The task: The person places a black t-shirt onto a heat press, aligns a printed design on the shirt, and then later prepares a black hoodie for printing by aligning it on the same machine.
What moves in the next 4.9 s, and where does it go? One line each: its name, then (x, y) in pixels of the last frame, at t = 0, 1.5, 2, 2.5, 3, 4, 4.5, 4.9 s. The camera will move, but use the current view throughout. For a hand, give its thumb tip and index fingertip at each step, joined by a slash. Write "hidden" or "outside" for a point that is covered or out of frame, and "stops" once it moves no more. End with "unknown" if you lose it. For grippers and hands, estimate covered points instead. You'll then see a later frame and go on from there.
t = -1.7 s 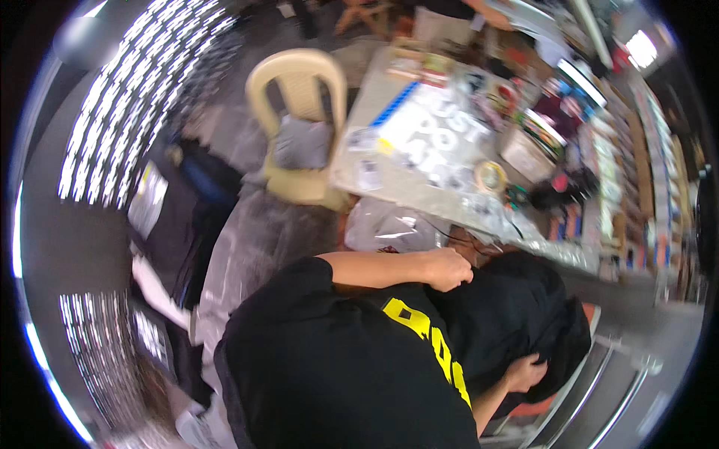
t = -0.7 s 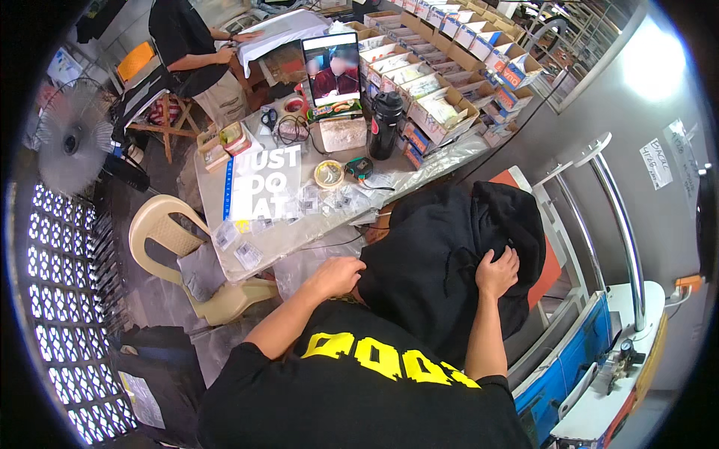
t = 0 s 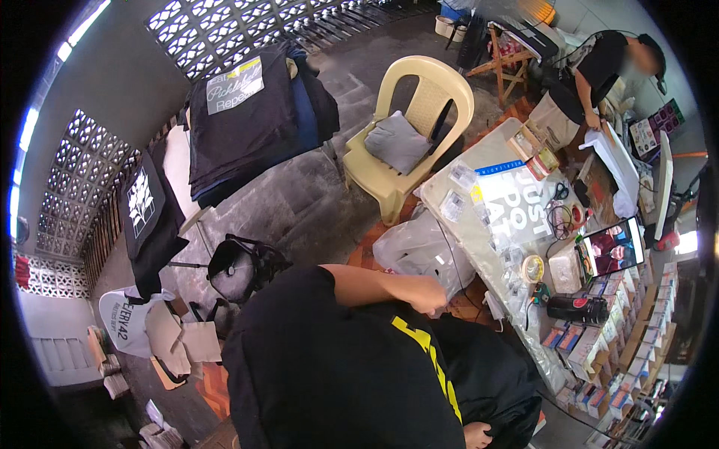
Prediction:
small grey neck label transfer: hidden hidden hidden hidden hidden (651, 339) (655, 337) (663, 352)
left hand: (427, 313)/(429, 308) (619, 305)/(620, 304) (660, 326)/(660, 326) (648, 336)/(646, 344) (649, 333)/(644, 344) (654, 339)/(657, 336) (656, 336)/(661, 329) (665, 349)/(667, 347)
right hand: (501, 423)/(495, 433) (470, 428)/(476, 439) stops

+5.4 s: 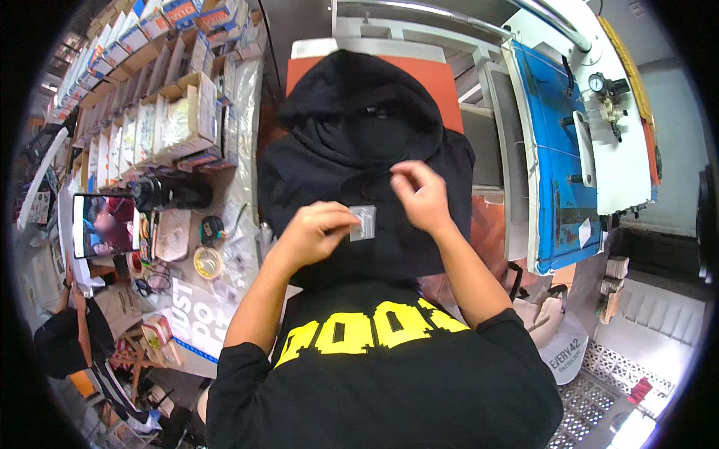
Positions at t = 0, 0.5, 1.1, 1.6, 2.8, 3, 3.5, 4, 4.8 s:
small grey neck label transfer: (362, 222) (393, 223) (385, 135) (382, 146) (380, 138) stops
left hand: (344, 227)/(352, 219) (389, 224)/(392, 220) (372, 155)/(373, 119) (358, 163)/(371, 98) (362, 163)/(374, 144) stops
right hand: (396, 181)/(395, 172) (395, 225)/(394, 221) (397, 138)/(402, 140) (408, 172)/(402, 104) (386, 159)/(390, 138) (386, 159)/(386, 136) (390, 157)/(391, 141) (392, 163)/(392, 149) (390, 162)/(392, 148)

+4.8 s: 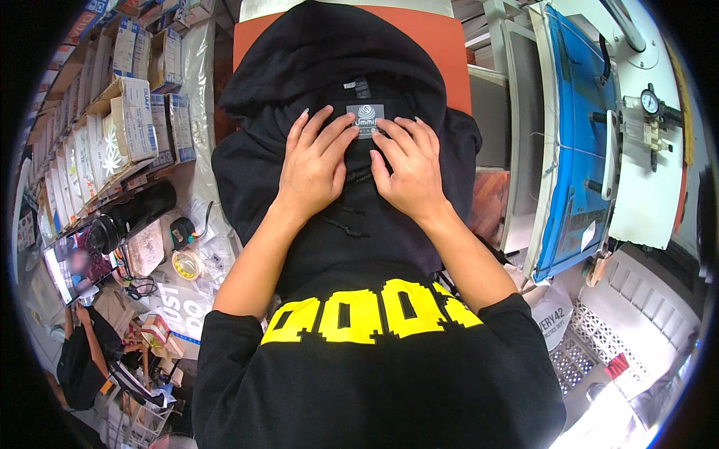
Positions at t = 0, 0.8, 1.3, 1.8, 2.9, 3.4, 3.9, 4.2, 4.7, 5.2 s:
blue swing-away heat press head: (601, 146) (601, 146) (601, 146) (601, 146) (601, 146) (601, 146) (589, 129) (574, 133) (494, 166) (406, 192)
black hoodie: (348, 152) (348, 152) (348, 152) (353, 155) (357, 148) (344, 252) stops
left hand: (336, 154)/(355, 129) (336, 148)/(353, 124) (335, 148)/(352, 123) (330, 146)/(348, 79) (324, 21)/(352, 10) (268, 82)/(271, 59) (384, 300)/(392, 286) (390, 315)/(398, 300) (370, 316)/(376, 299) (354, 314)/(354, 294)

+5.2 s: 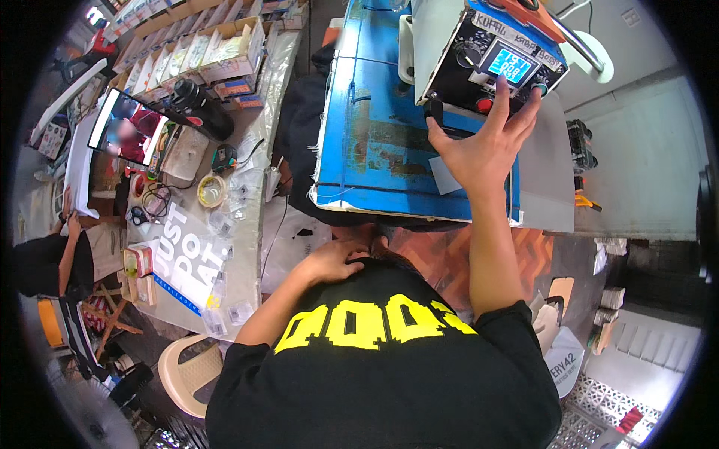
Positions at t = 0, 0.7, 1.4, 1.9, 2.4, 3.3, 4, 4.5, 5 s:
blue swing-away heat press head: (421, 112) (384, 104) (391, 105) (389, 105) (389, 107) (393, 99) (395, 93) (392, 94) (389, 94)
left hand: (361, 268)/(364, 250) (310, 284)/(310, 285) (325, 300)/(326, 301) (326, 301)/(326, 302) (329, 301)/(328, 301) (146, 137)/(140, 125) (125, 93)/(124, 88) (125, 94)/(123, 88) (188, 162)/(185, 156)
right hand: (439, 119)/(507, 76) (410, 123)/(423, 108) (399, 116)/(417, 103) (399, 118)/(418, 108) (399, 119)/(420, 110) (399, 124)/(432, 127) (411, 121)/(444, 134) stops

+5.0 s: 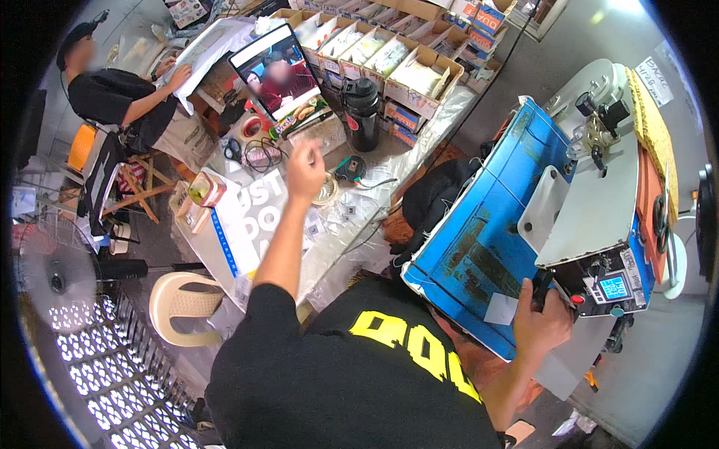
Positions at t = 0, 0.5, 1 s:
blue swing-away heat press head: (522, 224) (523, 242) (520, 249)
left hand: (318, 153)/(319, 144) (375, 235)/(376, 231) unknown
right hand: (527, 280)/(543, 303) (524, 282)/(539, 291) (527, 276)/(544, 278)

